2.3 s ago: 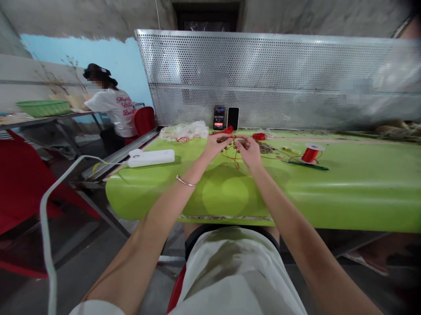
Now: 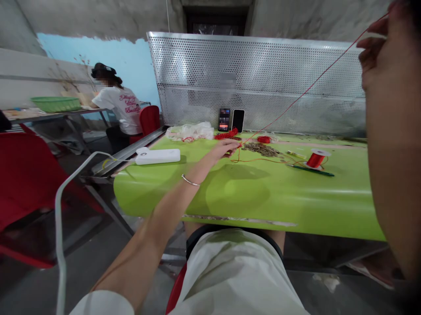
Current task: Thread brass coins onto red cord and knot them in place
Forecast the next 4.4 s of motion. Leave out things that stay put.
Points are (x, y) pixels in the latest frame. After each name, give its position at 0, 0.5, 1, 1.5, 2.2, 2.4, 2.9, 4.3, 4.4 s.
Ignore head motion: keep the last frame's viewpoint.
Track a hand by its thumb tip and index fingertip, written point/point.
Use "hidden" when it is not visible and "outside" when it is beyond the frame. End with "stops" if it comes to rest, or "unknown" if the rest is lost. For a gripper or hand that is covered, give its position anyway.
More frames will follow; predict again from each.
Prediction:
length of thin red cord: (247, 142) (248, 154) (246, 157) (239, 152) (241, 152) (242, 152) (243, 151) (246, 158) (246, 158)
left hand: (241, 145)/(239, 149) (246, 156)/(243, 162) (243, 147)/(242, 150) (240, 144)/(239, 146) (238, 142)/(238, 143) (239, 144)/(240, 143) (238, 143)/(240, 143) (245, 155)/(249, 152) (245, 156)/(248, 152)

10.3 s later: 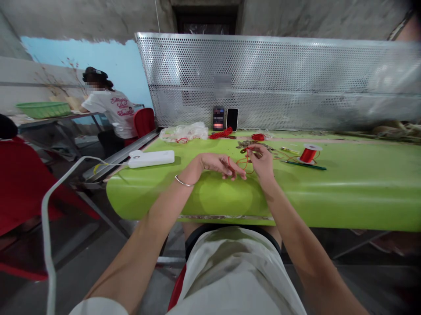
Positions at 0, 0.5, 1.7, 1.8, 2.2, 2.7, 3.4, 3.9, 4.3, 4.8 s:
length of thin red cord: (243, 163) (244, 162) (241, 160) (242, 160) (239, 158) (231, 154) (230, 161) (249, 150) (232, 158) (232, 158)
right hand: (247, 149)/(248, 148) (258, 144)/(260, 142) (243, 151)/(244, 147) (243, 151)/(245, 149) (238, 157)/(236, 154) (235, 158)/(232, 163) (254, 150)/(246, 152) (291, 135)/(288, 140) (252, 156)/(249, 155) (245, 161)/(243, 161)

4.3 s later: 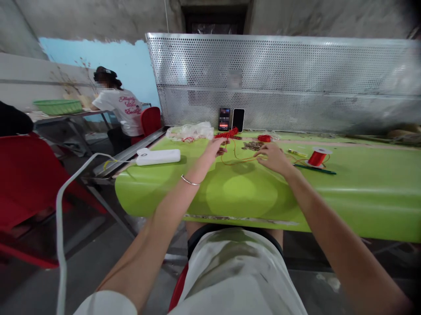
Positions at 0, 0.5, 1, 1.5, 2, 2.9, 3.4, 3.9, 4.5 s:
length of thin red cord: (237, 158) (237, 158) (237, 158) (238, 158) (248, 157) (240, 160) (240, 156) (235, 168) (240, 157)
left hand: (226, 140)/(229, 141) (228, 138)/(230, 140) (228, 137)/(229, 139) (227, 137)/(227, 139) (226, 137)/(226, 140) (228, 137)/(227, 140) (229, 137)/(228, 140) (230, 137)/(230, 138) (220, 134)/(220, 135)
right hand: (257, 157)/(254, 157) (251, 162)/(249, 162) (251, 162)/(249, 161) (257, 155)/(256, 158) (279, 143)/(279, 147) (258, 171)/(259, 173) (413, 119)/(354, 126) (227, 166)/(228, 166) (313, 158)/(312, 161)

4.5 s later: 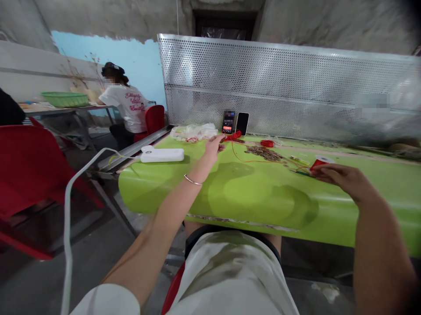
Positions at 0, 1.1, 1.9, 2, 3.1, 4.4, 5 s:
length of thin red cord: (243, 160) (237, 154) (236, 156) (237, 157) (238, 158) stops
left hand: (225, 136)/(225, 137) (237, 145)/(236, 148) (235, 146)/(233, 147) (235, 145)/(233, 147) (240, 150)/(239, 151) (239, 146)/(237, 148) (242, 149)/(239, 150)

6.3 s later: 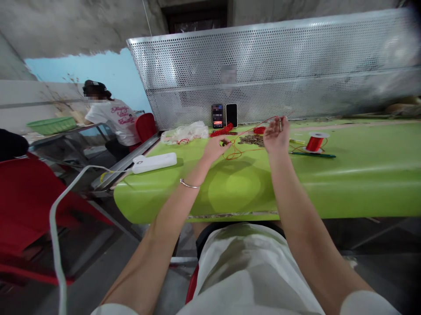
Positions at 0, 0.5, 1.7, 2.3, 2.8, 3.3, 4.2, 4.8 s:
left hand: (231, 144)/(230, 145) (230, 146)/(229, 147) (226, 139)/(227, 140) (230, 139)/(231, 140) (238, 147)/(237, 149) (237, 147)/(236, 148) (236, 149)/(237, 150) (239, 157)/(238, 158)
right hand: (285, 117)/(278, 118) (300, 119)/(297, 119) (238, 154)/(236, 155) (241, 141)/(235, 144) (233, 138)/(235, 143) (233, 143)/(234, 149) (235, 142)/(234, 145) (255, 122)/(253, 127)

